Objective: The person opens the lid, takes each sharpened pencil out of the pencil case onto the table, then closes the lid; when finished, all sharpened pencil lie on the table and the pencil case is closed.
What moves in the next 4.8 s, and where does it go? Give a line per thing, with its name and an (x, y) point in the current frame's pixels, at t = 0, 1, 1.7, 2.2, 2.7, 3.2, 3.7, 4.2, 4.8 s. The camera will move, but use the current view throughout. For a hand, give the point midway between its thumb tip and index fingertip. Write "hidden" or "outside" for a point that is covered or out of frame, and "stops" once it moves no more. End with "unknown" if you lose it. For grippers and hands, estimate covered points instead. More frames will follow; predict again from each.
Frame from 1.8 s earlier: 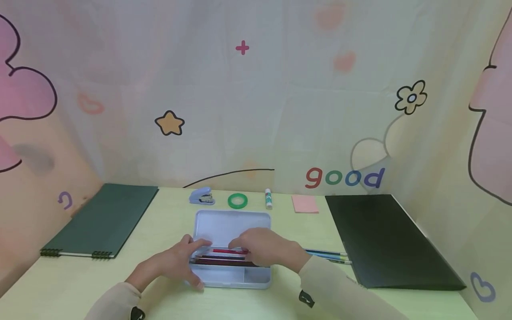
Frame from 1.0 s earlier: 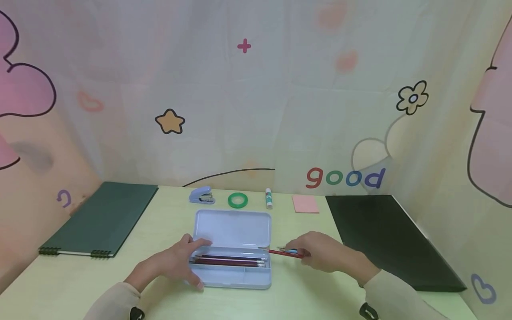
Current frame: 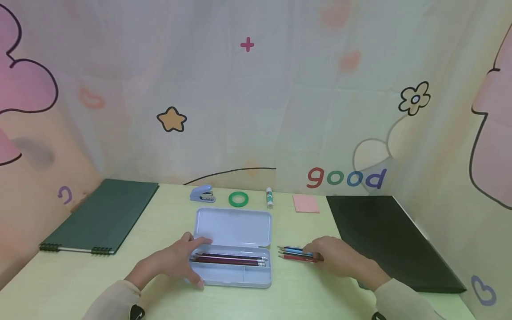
red and white striped pencil: (229, 259) (229, 259) (229, 259) (229, 259) (229, 259) (228, 258) (229, 257) (255, 255) (296, 256)
right hand: (309, 253) (308, 245) (256, 242) (234, 251) (233, 252) (230, 255) (232, 254) (253, 250) (292, 251)

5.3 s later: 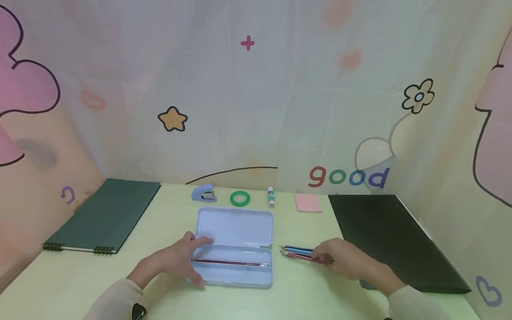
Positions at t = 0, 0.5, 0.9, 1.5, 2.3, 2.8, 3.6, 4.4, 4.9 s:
dark red pencil: (230, 262) (230, 262) (230, 262) (230, 262) (230, 262) (230, 262) (230, 260) (281, 249) (314, 261)
right hand: (316, 257) (316, 255) (316, 253) (290, 236) (233, 249) (227, 250) (233, 255) (280, 246) (311, 255)

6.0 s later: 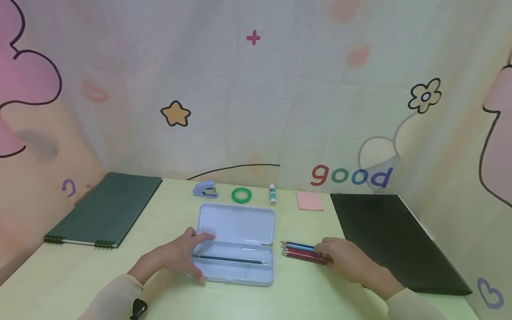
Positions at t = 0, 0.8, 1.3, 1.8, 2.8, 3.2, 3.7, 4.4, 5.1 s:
dark green pencil: (230, 260) (230, 260) (230, 260) (230, 260) (232, 257) (258, 252) (301, 251) (318, 266) (323, 267)
right hand: (318, 253) (296, 242) (248, 243) (232, 252) (233, 252) (259, 245) (299, 247) (316, 258) (309, 250)

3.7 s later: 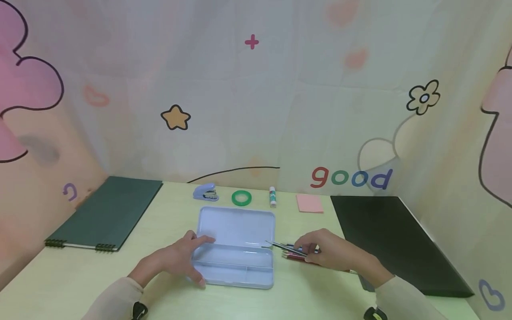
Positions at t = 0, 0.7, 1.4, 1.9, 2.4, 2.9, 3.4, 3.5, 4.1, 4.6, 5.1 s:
dark green pencil: (301, 253) (317, 268) stops
light teal pencil: hidden hidden hidden hidden hidden hidden (229, 263) (229, 263) (231, 262) (232, 261) (268, 248)
right hand: (299, 249) (317, 260) (309, 252) (261, 242) (233, 257) (233, 259) (234, 258) (234, 258) (233, 255) (236, 254) (271, 243)

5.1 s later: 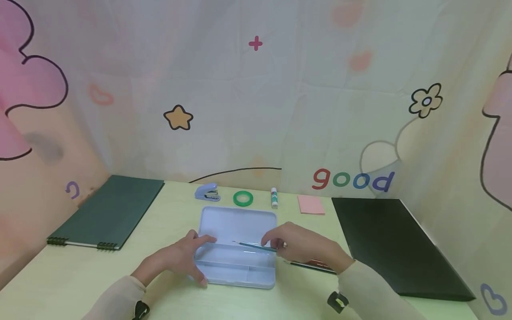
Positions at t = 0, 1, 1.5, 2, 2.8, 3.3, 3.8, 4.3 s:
light teal pencil: (270, 249) (319, 270) stops
right hand: (272, 244) (320, 263) (321, 264) (321, 262) (307, 247) (273, 213) (267, 208) (263, 215)

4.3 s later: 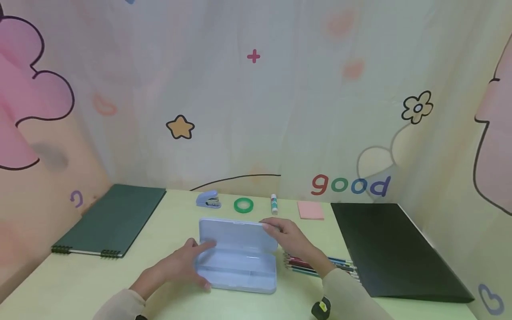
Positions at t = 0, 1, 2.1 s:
light blue pencil case: (237, 255) (234, 258) (231, 269)
left hand: (218, 257) (224, 227) (230, 268)
right hand: (264, 220) (263, 224) (247, 267)

